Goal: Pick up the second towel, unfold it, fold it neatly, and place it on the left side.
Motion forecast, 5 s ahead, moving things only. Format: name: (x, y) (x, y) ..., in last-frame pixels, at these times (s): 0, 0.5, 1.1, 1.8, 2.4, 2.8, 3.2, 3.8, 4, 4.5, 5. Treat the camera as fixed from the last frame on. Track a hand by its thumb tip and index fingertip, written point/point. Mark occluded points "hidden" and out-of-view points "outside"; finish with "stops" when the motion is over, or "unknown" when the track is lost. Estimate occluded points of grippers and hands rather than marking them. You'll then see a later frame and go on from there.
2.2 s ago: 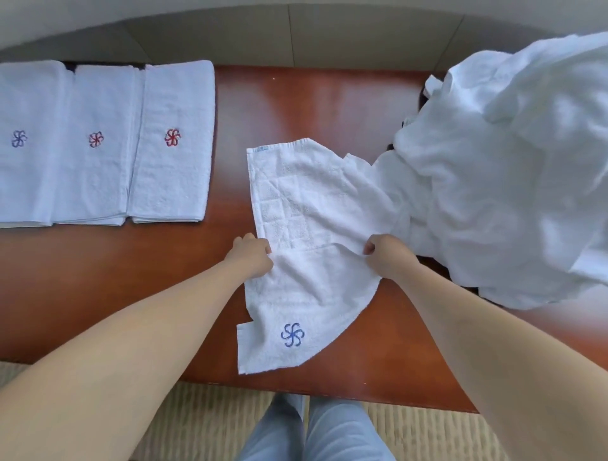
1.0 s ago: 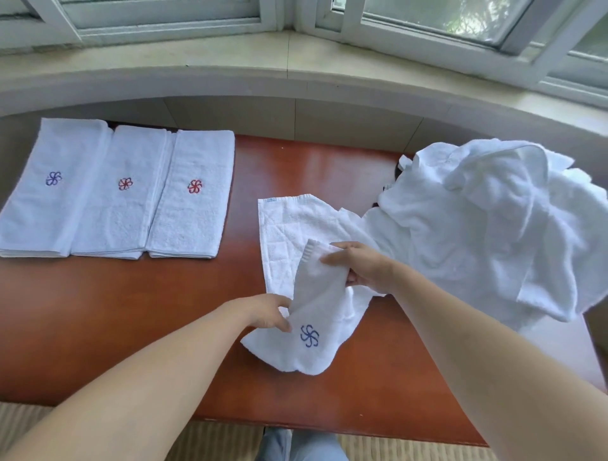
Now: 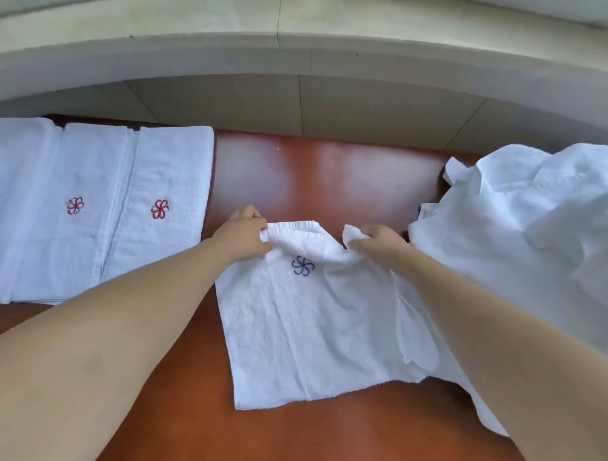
white towel with blue flower emblem: (318, 318) (314, 325) (271, 348) (192, 416) (217, 411) (203, 410) (214, 392) (241, 418) (249, 392) (254, 410) (306, 408)
left hand: (272, 246)/(265, 239) (254, 260)/(244, 255) (125, 281)/(99, 292) outside outside outside outside (29, 336)/(2, 356) (44, 329)/(35, 337) (68, 330)/(91, 331) (68, 313)/(107, 316)
right hand: (351, 237)/(360, 253) (374, 248)/(397, 256) (505, 282)/(502, 301) outside/(581, 332) (527, 338)/(509, 346) (538, 327)/(537, 358) (528, 332)/(532, 362) (529, 350)/(548, 393) (533, 346)/(551, 384) (527, 345)/(535, 358) (496, 352)/(506, 369)

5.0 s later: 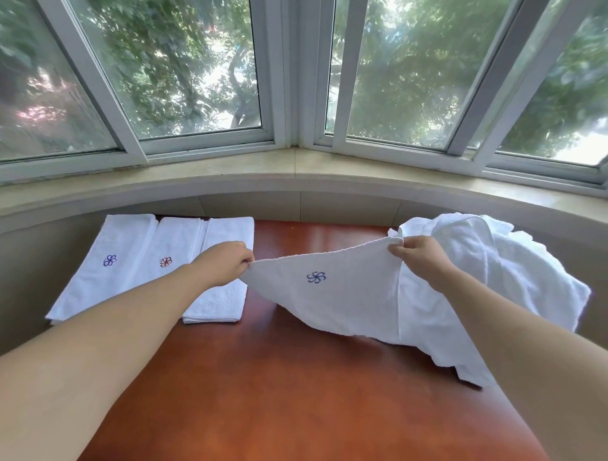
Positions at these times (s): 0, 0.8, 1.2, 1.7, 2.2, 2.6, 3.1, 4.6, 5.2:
white towel with blue flower emblem: (337, 290) (282, 253) (303, 259) (302, 308) (306, 221) (311, 329) (310, 397) (307, 361) (307, 360)
left hand: (243, 259)/(251, 267) (205, 218)/(196, 210) (235, 261)/(236, 261) (233, 255)/(237, 262) (196, 141)/(214, 136) (225, 349)/(228, 350) (245, 364)/(251, 370) (249, 308)/(254, 305) (247, 307)/(250, 306)
right hand: (393, 249)/(401, 261) (367, 177)/(366, 193) (377, 248)/(376, 250) (386, 256)/(387, 257) (426, 155)/(431, 151) (405, 342)/(406, 339) (391, 358)/(391, 354) (354, 303)/(359, 308) (356, 301)/(359, 308)

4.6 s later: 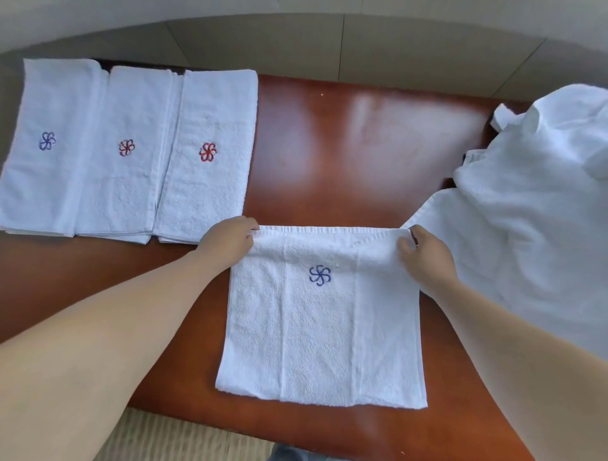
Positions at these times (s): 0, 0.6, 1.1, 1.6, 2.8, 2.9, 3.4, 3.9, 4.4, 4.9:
white towel with blue flower emblem: (323, 317) (323, 315) (322, 314) (322, 314) (345, 212) (340, 230) (306, 351) (309, 351) (311, 333) (309, 335)
left hand: (246, 231)/(255, 225) (244, 230)/(250, 225) (245, 231)/(248, 215) (240, 231)/(247, 227) (122, 179)/(108, 175) (171, 239)/(179, 217) (202, 404)/(205, 395) (227, 317)/(222, 314) (235, 287)/(232, 289) (252, 316)/(252, 286)
right hand: (407, 241)/(414, 252) (411, 239)/(414, 251) (404, 242)/(405, 226) (409, 238)/(403, 232) outside (557, 285)/(533, 257) (424, 446)/(410, 430) (412, 339)/(410, 334) (409, 311)/(406, 308) (376, 331)/(386, 305)

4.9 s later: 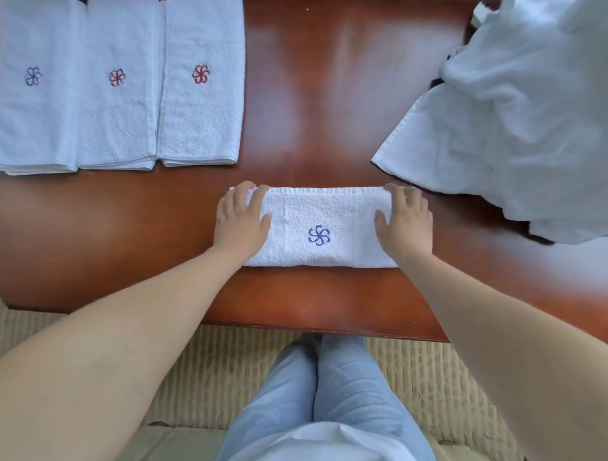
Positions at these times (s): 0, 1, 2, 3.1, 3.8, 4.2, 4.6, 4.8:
white towel with blue flower emblem: (321, 227) (324, 235) (363, 241) (315, 228) outside outside outside outside
left hand: (266, 216)/(262, 189) (294, 252)/(282, 218) (391, 212)/(400, 182) (312, 140)/(308, 117) outside outside outside outside
right hand: (382, 213)/(389, 190) (372, 249)/(380, 222) (408, 262)/(418, 263) (412, 188)/(410, 189) outside outside outside outside

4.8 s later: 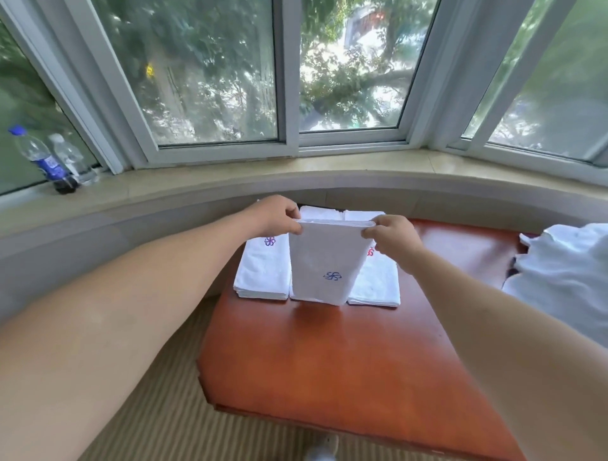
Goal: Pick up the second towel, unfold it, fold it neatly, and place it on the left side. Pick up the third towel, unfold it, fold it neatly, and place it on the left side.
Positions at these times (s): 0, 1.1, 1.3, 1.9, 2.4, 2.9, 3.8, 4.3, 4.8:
white towel with blue flower emblem: (328, 263) (321, 248) (321, 249) (319, 250) (320, 246) (320, 246) (335, 240) stops
left hand: (301, 232)/(295, 229) (306, 206)/(306, 207) (305, 206)/(308, 204) (304, 205)/(306, 203) (317, 232)/(321, 218) (308, 280)/(312, 258) (379, 263)/(387, 229) outside outside
right hand: (366, 236)/(367, 238) (340, 208)/(341, 215) (339, 210)/(338, 213) (338, 218)/(340, 213) (328, 237)/(327, 218) (322, 281)/(328, 254) (402, 276)/(416, 243) outside outside

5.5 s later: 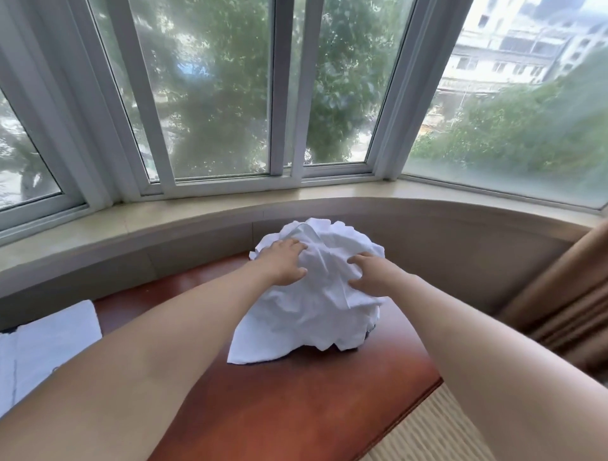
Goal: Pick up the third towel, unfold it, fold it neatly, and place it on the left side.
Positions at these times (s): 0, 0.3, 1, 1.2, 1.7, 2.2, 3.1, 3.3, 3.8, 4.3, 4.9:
white towel with purple flower emblem: (328, 266) (328, 266) (329, 264) (332, 257) (294, 199) (302, 290) (295, 275) (251, 246) (230, 331) (191, 336) (212, 382)
left hand: (305, 270)/(305, 245) (311, 257)/(309, 238) (317, 238)/(316, 242) (297, 220)/(297, 217) (234, 182)/(238, 173) (257, 296)/(265, 289) (227, 300)/(230, 290) (159, 261)/(163, 250) (151, 340)/(151, 348) (66, 357)/(55, 352) outside/(183, 459)
right hand: (349, 281)/(348, 258) (347, 261)/(343, 247) (350, 243)/(351, 246) (352, 217)/(350, 221) (353, 162)/(357, 164) (328, 254)/(325, 250) (302, 229)/(296, 230) (287, 193)/(274, 200) (275, 256)/(272, 260) (225, 234)/(225, 239) (279, 345)/(283, 348)

